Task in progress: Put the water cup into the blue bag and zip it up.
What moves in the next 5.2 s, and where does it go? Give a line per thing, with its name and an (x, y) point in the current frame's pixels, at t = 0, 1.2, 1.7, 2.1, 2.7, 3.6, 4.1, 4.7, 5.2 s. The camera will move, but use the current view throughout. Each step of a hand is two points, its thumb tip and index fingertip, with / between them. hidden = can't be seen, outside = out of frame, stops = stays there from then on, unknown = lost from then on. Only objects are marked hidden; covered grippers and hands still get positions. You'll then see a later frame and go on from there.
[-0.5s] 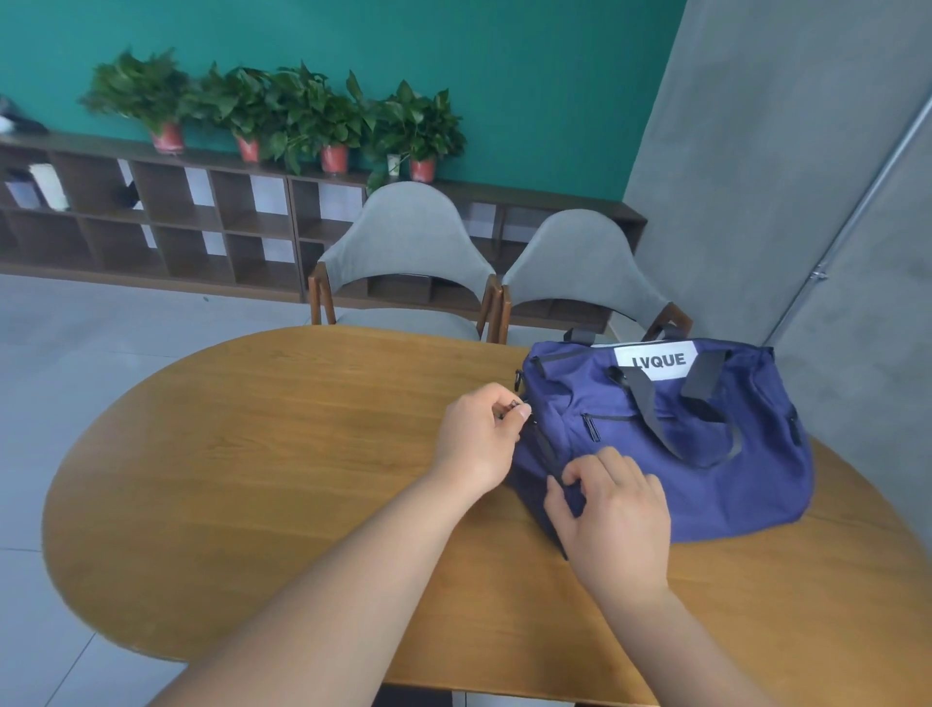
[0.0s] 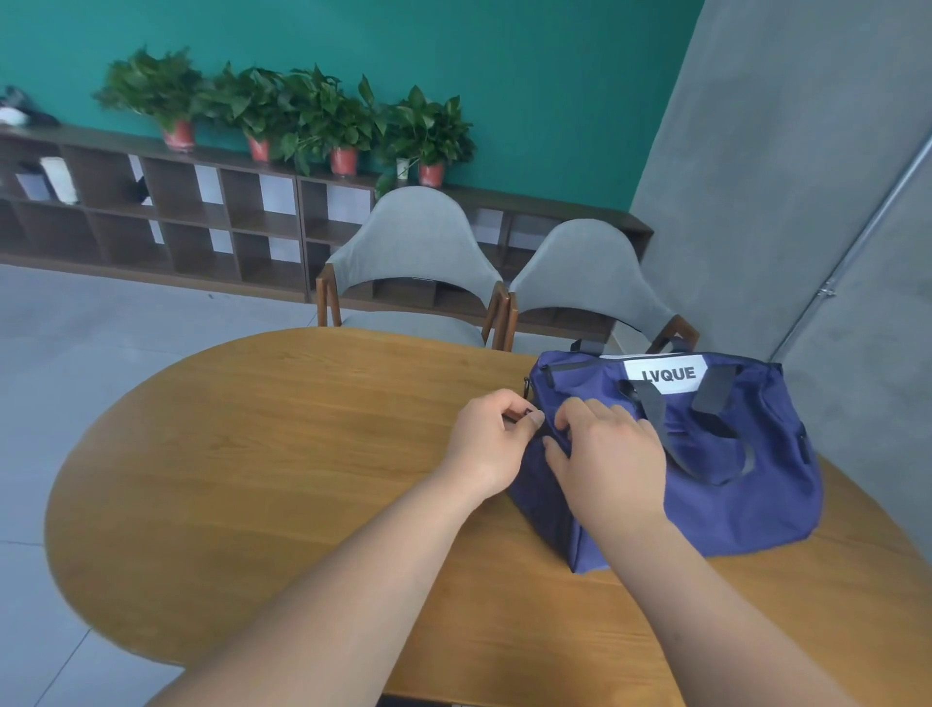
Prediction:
blue duffel bag: (671, 452) (659, 448) (657, 452) (653, 449) (647, 444) (662, 456) (671, 463) (636, 458) (589, 449)
left hand: (536, 412)/(538, 420) (512, 394)/(519, 396) (524, 385)/(528, 390) (519, 376)/(510, 387) (470, 418)/(476, 424) (602, 397)/(562, 377) (580, 417)/(574, 402) (527, 378)/(524, 383) (467, 356)/(466, 367)
right hand: (554, 446)/(573, 437) (571, 431)/(583, 421) (537, 421)/(555, 395) (557, 410)/(562, 400) (561, 391)/(575, 385) (637, 408)/(638, 420) (599, 439)/(603, 456) (658, 435)/(661, 457) (615, 437)/(622, 452)

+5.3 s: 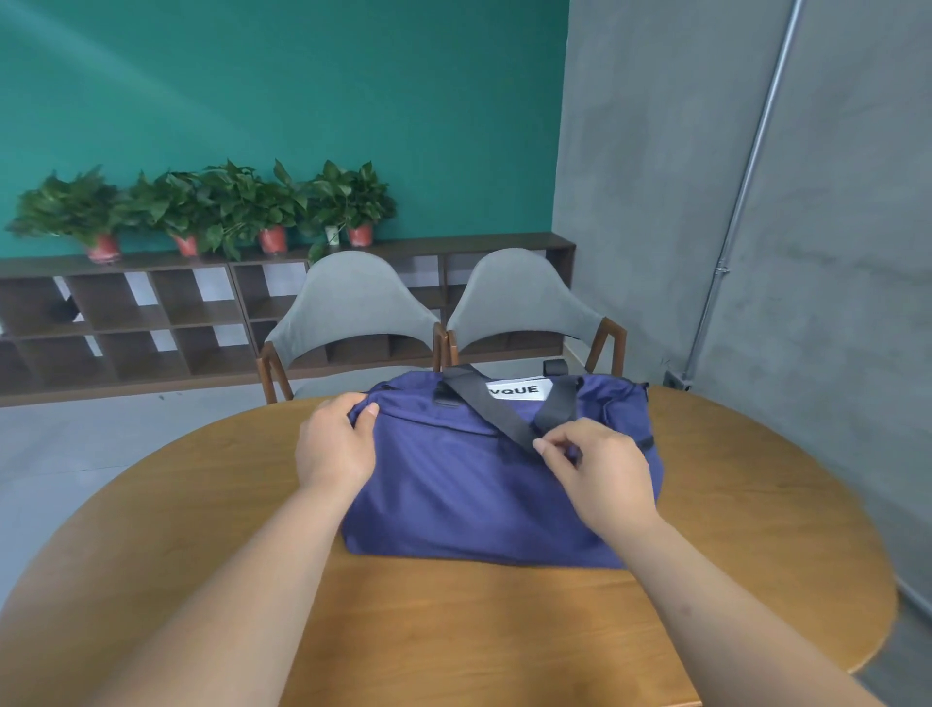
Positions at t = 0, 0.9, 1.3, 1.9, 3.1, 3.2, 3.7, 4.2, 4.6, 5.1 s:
blue duffel bag: (498, 464) (454, 470) (456, 470) (440, 479) (352, 462) (350, 463) (329, 461) (323, 467) (326, 469) (246, 464)
left hand: (366, 400)/(371, 410) (566, 471)/(560, 469) (572, 463)/(569, 461) (459, 459)/(463, 451) (439, 513)/(421, 534) (438, 508)/(420, 530) (345, 519)/(337, 551) (285, 517)/(252, 538) (330, 419)/(293, 449) (214, 369)/(219, 384)
right hand: (542, 443)/(547, 451) (567, 493)/(575, 464) (588, 489)/(591, 478) (592, 487)/(597, 487) (445, 511)/(441, 508) (445, 510)/(440, 507) (433, 483)/(427, 480) (430, 447)/(431, 440) (360, 445)/(401, 441) (301, 339)/(300, 349)

